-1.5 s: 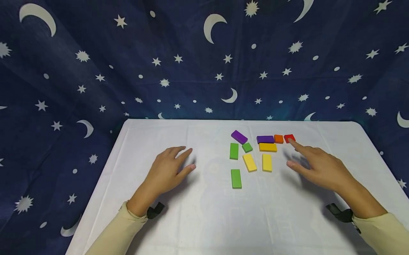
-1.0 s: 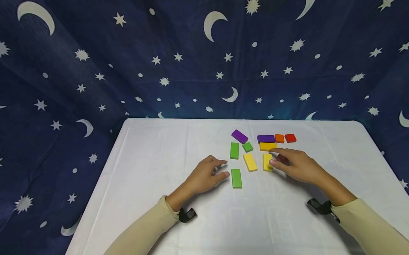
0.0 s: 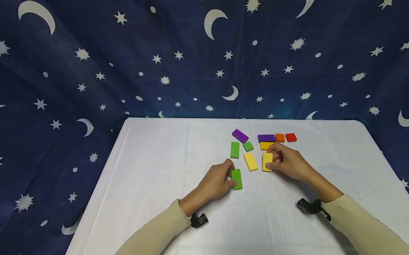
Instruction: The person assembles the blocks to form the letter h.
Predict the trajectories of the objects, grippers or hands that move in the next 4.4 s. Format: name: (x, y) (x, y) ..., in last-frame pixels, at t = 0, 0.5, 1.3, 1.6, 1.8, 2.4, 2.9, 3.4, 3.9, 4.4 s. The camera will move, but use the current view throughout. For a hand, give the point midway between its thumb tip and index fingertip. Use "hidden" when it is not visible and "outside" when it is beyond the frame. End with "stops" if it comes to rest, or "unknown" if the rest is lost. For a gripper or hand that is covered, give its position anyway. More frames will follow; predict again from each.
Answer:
green rectangular block: (236, 179) (220, 175) (205, 171) (205, 170) (205, 170) (207, 175) stops
yellow rectangular block: (267, 162) (246, 155) (212, 151) (210, 152) (209, 153) (211, 156) (209, 158) stops
left hand: (237, 178) (221, 171) (206, 169) (206, 169) (204, 168) (206, 172) stops
right hand: (269, 161) (247, 152) (215, 148) (213, 150) (212, 150) (214, 155) (213, 158) stops

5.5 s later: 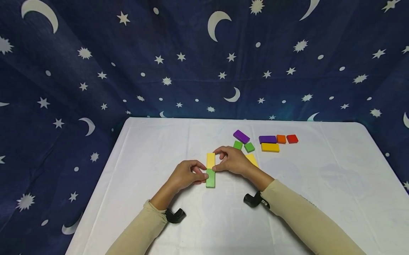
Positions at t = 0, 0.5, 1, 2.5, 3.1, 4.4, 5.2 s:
green rectangular block: (238, 145) (238, 145) (238, 145) (234, 149) (231, 150) (214, 142) (212, 144)
right hand: (214, 162) (222, 152) (241, 144) (236, 148) (231, 148) (216, 139) (214, 142)

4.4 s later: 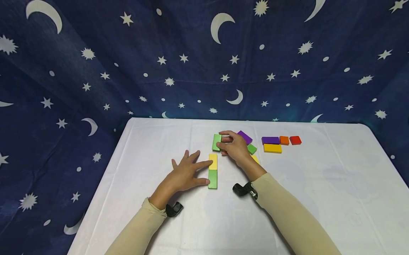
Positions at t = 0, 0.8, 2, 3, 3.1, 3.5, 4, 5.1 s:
right hand: (219, 139) (216, 143) (216, 145) (216, 145) (216, 145) (216, 143) (233, 132) (246, 137)

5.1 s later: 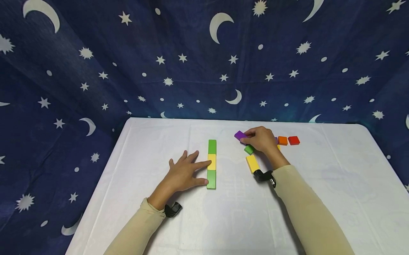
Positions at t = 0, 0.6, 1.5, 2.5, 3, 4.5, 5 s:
purple rectangular block: (241, 136) (241, 136) (228, 134) (215, 131) stops
right hand: (245, 137) (244, 138) (230, 128) (219, 127) (217, 129) stops

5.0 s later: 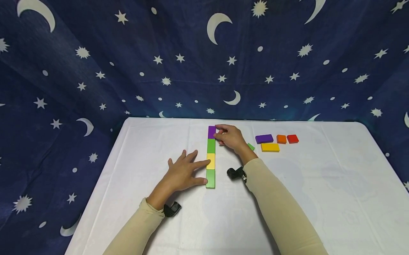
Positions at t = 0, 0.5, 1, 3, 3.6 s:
right hand: (216, 131) (216, 131) (215, 131) (254, 163) (255, 164)

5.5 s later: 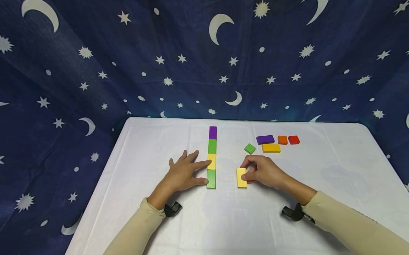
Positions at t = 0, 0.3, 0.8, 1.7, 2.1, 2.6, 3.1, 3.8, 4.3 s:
yellow rectangular block: (242, 178) (241, 178) (247, 179) stops
right hand: (244, 175) (244, 176) (248, 176) (252, 176) stops

